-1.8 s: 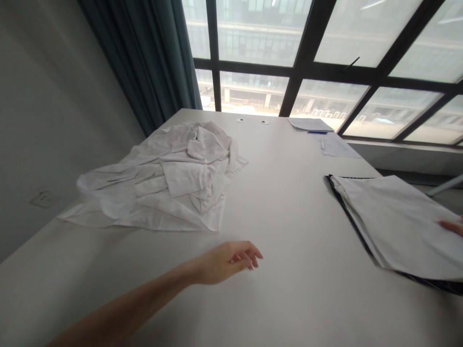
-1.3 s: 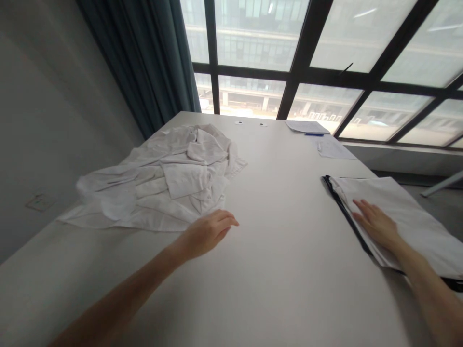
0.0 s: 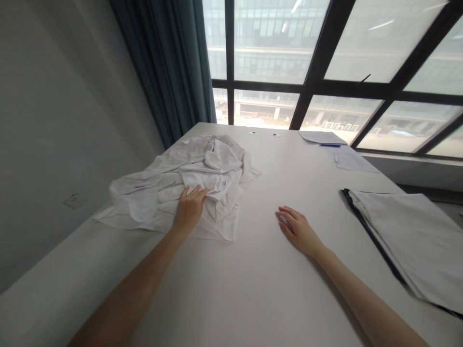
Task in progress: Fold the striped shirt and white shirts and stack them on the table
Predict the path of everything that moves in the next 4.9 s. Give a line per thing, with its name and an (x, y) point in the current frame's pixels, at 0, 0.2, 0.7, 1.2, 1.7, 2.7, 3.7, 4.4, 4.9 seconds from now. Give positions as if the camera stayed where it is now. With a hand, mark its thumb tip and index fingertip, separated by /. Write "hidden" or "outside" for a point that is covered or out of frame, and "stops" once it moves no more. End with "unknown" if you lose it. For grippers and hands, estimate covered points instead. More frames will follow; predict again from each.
white button-up shirt: (199, 178) (200, 179) (212, 188) (217, 191) (223, 195) (230, 196) (230, 220) (236, 233) (236, 231)
left hand: (204, 196)/(211, 190) (219, 202)/(221, 201) (255, 242)/(250, 243) (224, 213)/(223, 215) (265, 269)/(277, 251) (245, 243)/(248, 246) (174, 220)/(168, 226) (176, 205)/(171, 205) (187, 191)/(184, 192)
right hand: (281, 223)/(275, 215) (281, 223)/(275, 215) (281, 229)/(272, 216) (272, 250)/(260, 239) (276, 234)/(269, 217) (357, 196)/(357, 196) (297, 257)/(301, 266) (303, 217)/(300, 211) (291, 195)/(292, 198)

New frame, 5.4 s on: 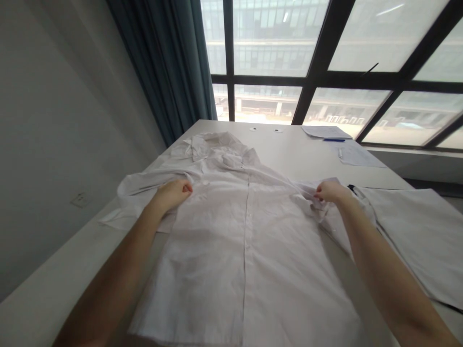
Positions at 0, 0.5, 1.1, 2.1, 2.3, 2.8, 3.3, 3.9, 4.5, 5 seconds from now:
white button-up shirt: (246, 229) (247, 230) (253, 226) (255, 226) stops
left hand: (189, 190)/(191, 190) (213, 164)/(213, 161) (218, 160)/(222, 153) (247, 222)/(253, 208) (237, 237)/(245, 220) (216, 273)/(224, 242) (231, 320)/(242, 318) (231, 334)/(224, 332) (222, 291)/(237, 265) (227, 232)/(237, 224)

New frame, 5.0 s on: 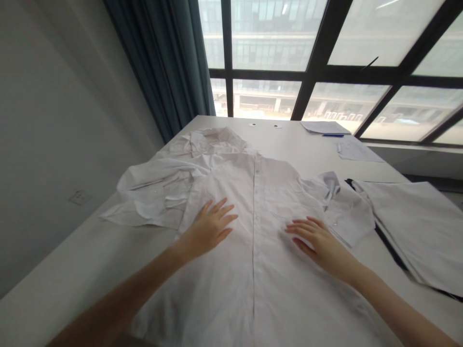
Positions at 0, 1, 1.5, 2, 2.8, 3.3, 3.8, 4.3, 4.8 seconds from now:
left hand: (229, 225)/(238, 217) (209, 177)/(208, 169) (246, 200)/(249, 189) (233, 205)/(237, 191) stops
right hand: (294, 240)/(283, 233) (294, 196)/(290, 188) (279, 207)/(273, 194) (282, 208)/(278, 194) (374, 188)/(370, 192) unknown

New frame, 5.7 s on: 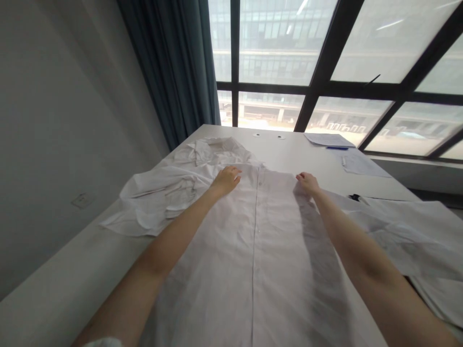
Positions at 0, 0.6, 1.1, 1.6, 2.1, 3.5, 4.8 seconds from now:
left hand: (239, 177)/(242, 173) (252, 164)/(248, 169) (259, 168)/(259, 160) (250, 160)/(250, 156) (250, 169)/(249, 165) (248, 162)/(247, 166) (245, 165)/(247, 160)
right hand: (294, 178)/(295, 177) (282, 192)/(280, 190) (275, 175)/(272, 179) (276, 170)/(282, 153) (280, 178)/(284, 177) (292, 161)/(295, 174) (298, 178)/(301, 184)

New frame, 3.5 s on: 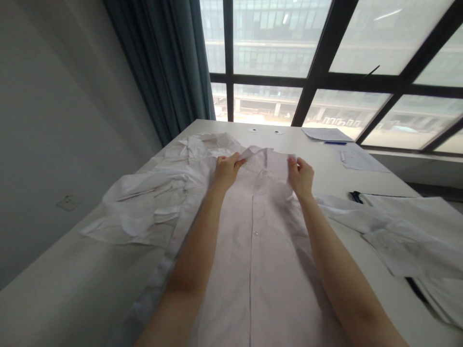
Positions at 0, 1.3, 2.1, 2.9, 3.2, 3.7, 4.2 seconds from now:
left hand: (243, 159)/(242, 163) (240, 162)/(243, 157) (219, 163)/(219, 159) (258, 186)/(260, 177) (258, 186)/(260, 178) (254, 181)/(254, 172) (216, 162)/(216, 162)
right hand: (291, 157)/(294, 171) (296, 175)/(299, 181) (320, 182)/(316, 180) (291, 173)/(291, 175) (292, 175)/(286, 170) (275, 180)/(277, 171) (279, 179)/(281, 172)

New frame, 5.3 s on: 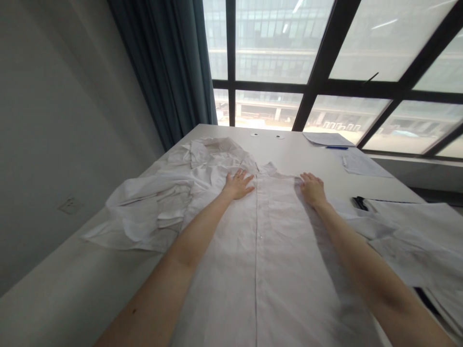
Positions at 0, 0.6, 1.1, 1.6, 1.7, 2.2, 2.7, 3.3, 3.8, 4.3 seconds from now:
left hand: (254, 187)/(253, 176) (254, 188)/(253, 177) (243, 167)/(244, 160) (239, 170)/(246, 171) (236, 171)/(246, 172) (255, 186)/(257, 176) (252, 180)/(259, 176) (247, 181)/(254, 180) (243, 180)/(251, 174) (251, 183)/(247, 173)
right hand: (301, 183)/(298, 175) (279, 179)/(279, 175) (273, 171)/(273, 163) (283, 180)/(279, 181) (284, 181)/(281, 183) (265, 186)/(259, 177) (270, 181)/(265, 181) (269, 185)/(263, 182) (273, 185)/(268, 178) (270, 186)/(272, 177)

